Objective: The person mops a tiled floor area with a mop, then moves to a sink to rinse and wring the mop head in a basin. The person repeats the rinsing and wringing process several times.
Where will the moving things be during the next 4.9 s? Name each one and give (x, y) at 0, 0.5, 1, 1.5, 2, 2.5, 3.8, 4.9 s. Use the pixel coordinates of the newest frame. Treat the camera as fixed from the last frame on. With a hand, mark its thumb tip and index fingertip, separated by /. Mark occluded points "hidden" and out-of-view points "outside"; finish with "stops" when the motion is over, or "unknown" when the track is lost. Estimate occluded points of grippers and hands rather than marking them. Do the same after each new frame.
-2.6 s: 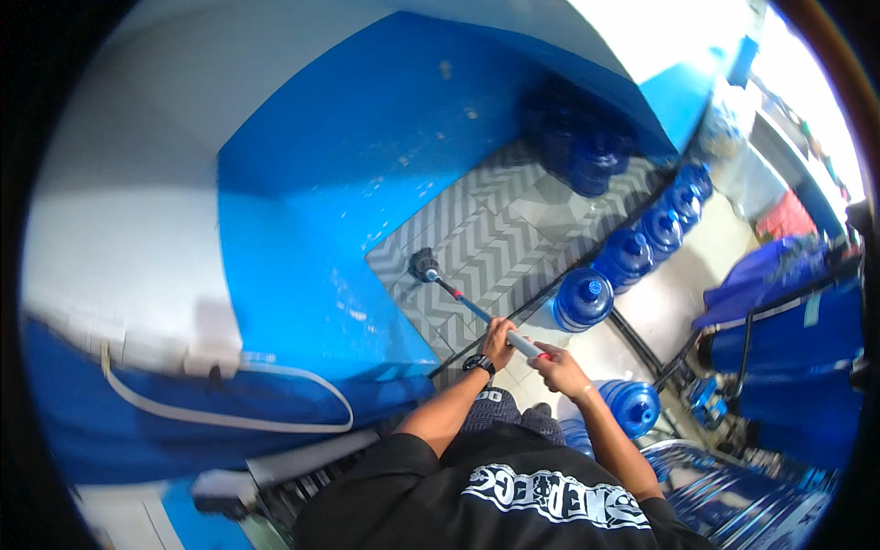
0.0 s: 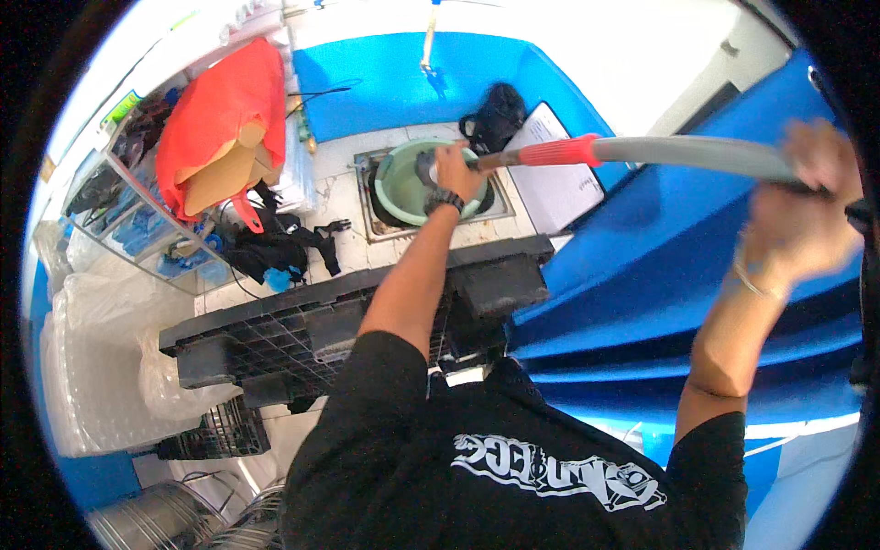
mop with gray pole and red grip: (553, 153) (523, 124) (552, 25) (514, 37) outside (493, 22) (491, 62) (507, 70)
left hand: (495, 167)/(468, 150) (485, 169)/(473, 159) (471, 171)/(444, 153) (483, 138)/(462, 132) (470, 117)/(460, 106) (484, 100)/(467, 96) (501, 90)/(482, 72) (506, 102)/(501, 98)
right hand: (815, 109)/(794, 107) (565, 89)/(571, 46) (550, 26)/(538, 14) (509, 45)/(498, 25) outside (491, 30)/(484, 18) (483, 51)/(479, 35) (494, 60)/(501, 54)

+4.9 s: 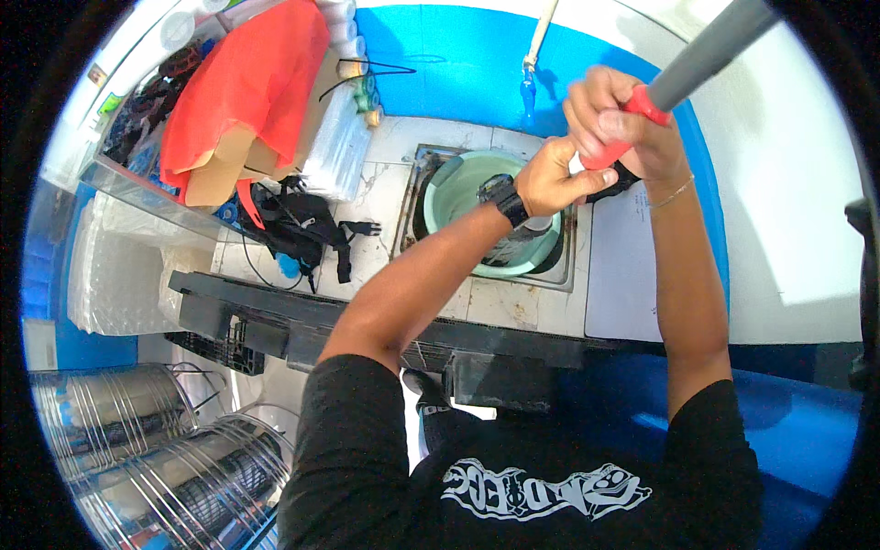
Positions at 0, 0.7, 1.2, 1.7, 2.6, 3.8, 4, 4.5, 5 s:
mop with gray pole and red grip: (622, 132) (609, 134) (607, 166) (641, 137) (644, 135) (632, 156) (624, 159) (650, 124) (650, 167)
left hand: (605, 174)/(602, 163) (606, 182)/(602, 152) (599, 185)/(584, 161) (619, 187)/(618, 169) (620, 181)/(615, 172) (604, 167)/(588, 159) (601, 173)/(587, 165) (616, 188)/(617, 168) (620, 188)/(607, 174)
right hand: (595, 115)/(616, 106) (598, 130)/(615, 107) (608, 114)/(623, 125) (640, 117)/(651, 121) (640, 125)/(641, 125) (622, 110)/(630, 138) (615, 113)/(625, 141) (623, 120)/(634, 137) (622, 138)/(636, 170)

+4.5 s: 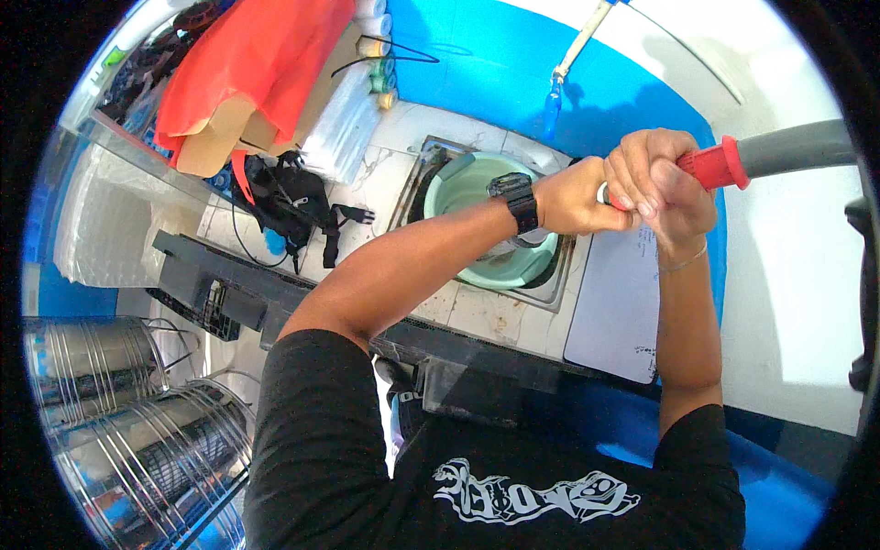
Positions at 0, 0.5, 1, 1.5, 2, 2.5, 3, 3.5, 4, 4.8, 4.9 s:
mop with gray pole and red grip: (681, 175) (669, 217) (655, 215) (643, 174) (575, 130) (557, 85) (579, 67) (496, 84) (405, 58) (407, 59) (399, 61)
light green plastic basin: (487, 214) (487, 214) (487, 214) (487, 214) (487, 214) (487, 214) (487, 214) (492, 222) (479, 215) (519, 203) (519, 204)
left hand: (628, 229)/(632, 207) (630, 228)/(620, 210) (618, 226)/(608, 206) (605, 199)/(593, 171) (556, 166)/(546, 167) (548, 138)/(535, 129) (569, 140)/(555, 119) (547, 136)/(534, 140) (504, 115)/(494, 123) (490, 113)/(480, 119) (485, 113)/(475, 119)
right hand: (659, 173)/(664, 190) (651, 187)/(656, 222) (641, 179)/(647, 208) (622, 137)/(626, 164) (574, 118)/(578, 123) (572, 81)/(574, 91) (589, 63)/(588, 65) (554, 222)/(565, 216) (521, 256)/(524, 258) (519, 262)/(527, 245) (518, 268)/(525, 250)

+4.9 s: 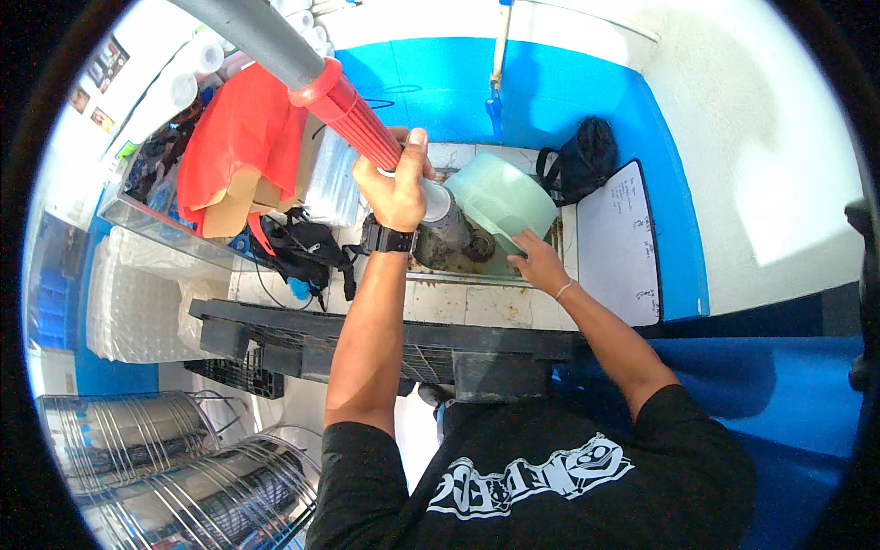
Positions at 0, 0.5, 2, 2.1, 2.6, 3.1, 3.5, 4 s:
mop with gray pole and red grip: (349, 117) (323, 129) (459, 91) (469, 89) (508, 96) (529, 106) (578, 62) (554, 109)
light green plastic basin: (500, 203) (491, 207) (486, 226) stops
left hand: (417, 133)/(415, 140) (400, 132)/(397, 139) (480, 119)/(477, 128) (481, 121)/(483, 129) (507, 189)/(491, 163) (443, 218)/(441, 208) (442, 302)/(436, 295) (478, 305)/(466, 270)
right hand: (511, 257)/(513, 239) (521, 240)/(521, 230) (497, 101)/(493, 92) (496, 87)/(494, 77) (527, 38)/(500, 41) (555, 57)/(530, 55) (604, 6)/(580, 10) (578, 28)/(574, 39)

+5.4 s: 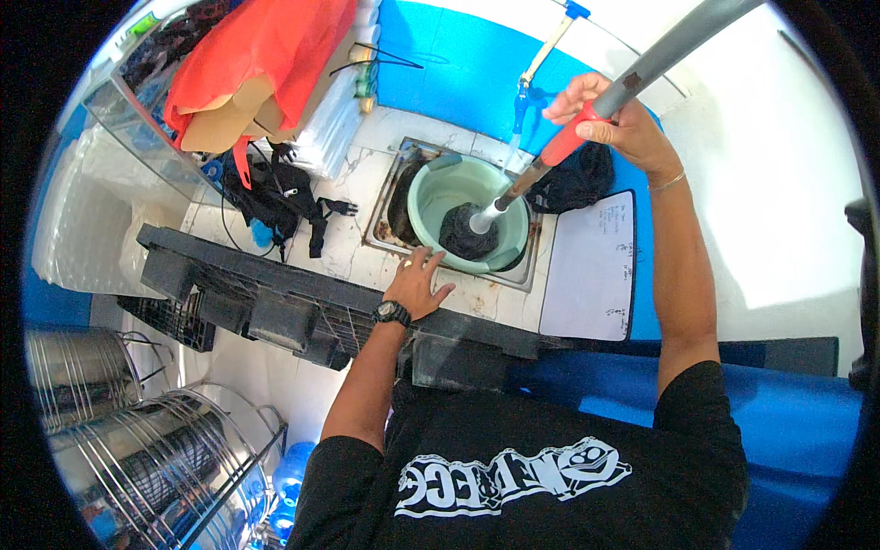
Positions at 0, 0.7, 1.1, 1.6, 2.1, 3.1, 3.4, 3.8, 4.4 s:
mop with gray pole and red grip: (571, 135) (586, 107) (645, 83) (624, 79) (595, 113) (646, 72) (602, 121) (640, 85) (615, 105)
right hand: (581, 111)/(571, 93) (583, 113)/(598, 72) (634, 52)/(654, 43) (608, 86)/(619, 66) (581, 120)/(584, 98) (608, 90)/(631, 79) (582, 122)/(594, 110) (609, 97)/(626, 81) (585, 118)/(597, 100)

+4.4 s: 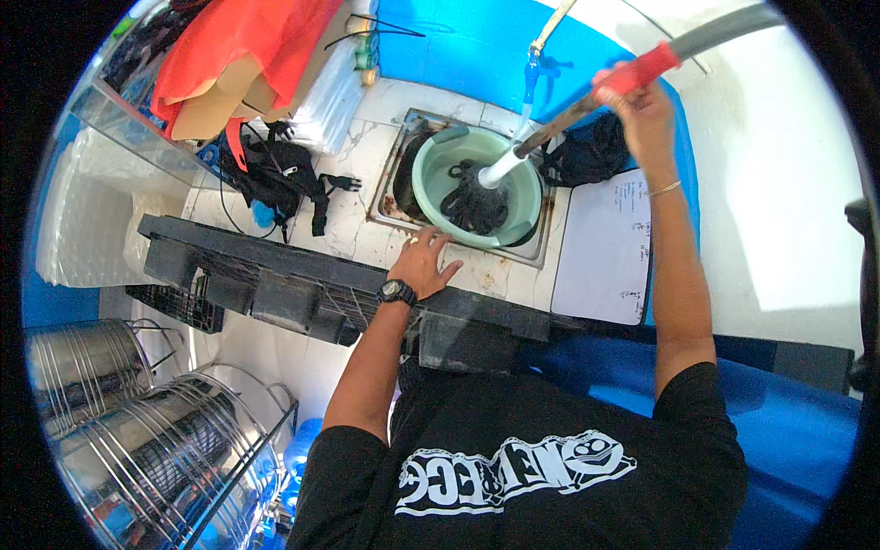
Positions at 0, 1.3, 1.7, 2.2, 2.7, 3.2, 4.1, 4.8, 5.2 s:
mop with gray pole and red grip: (634, 76) (628, 94) (658, 69) (638, 64) (607, 79) (617, 84) (607, 93) (612, 79) (656, 36)
right hand: (601, 89)/(614, 70) (606, 98)/(610, 86) (625, 60)/(645, 60) (610, 69)/(618, 54) (587, 93)/(598, 64) (595, 82)/(612, 66) (579, 99)/(580, 88) (579, 97)/(589, 76) (620, 48)/(650, 35)

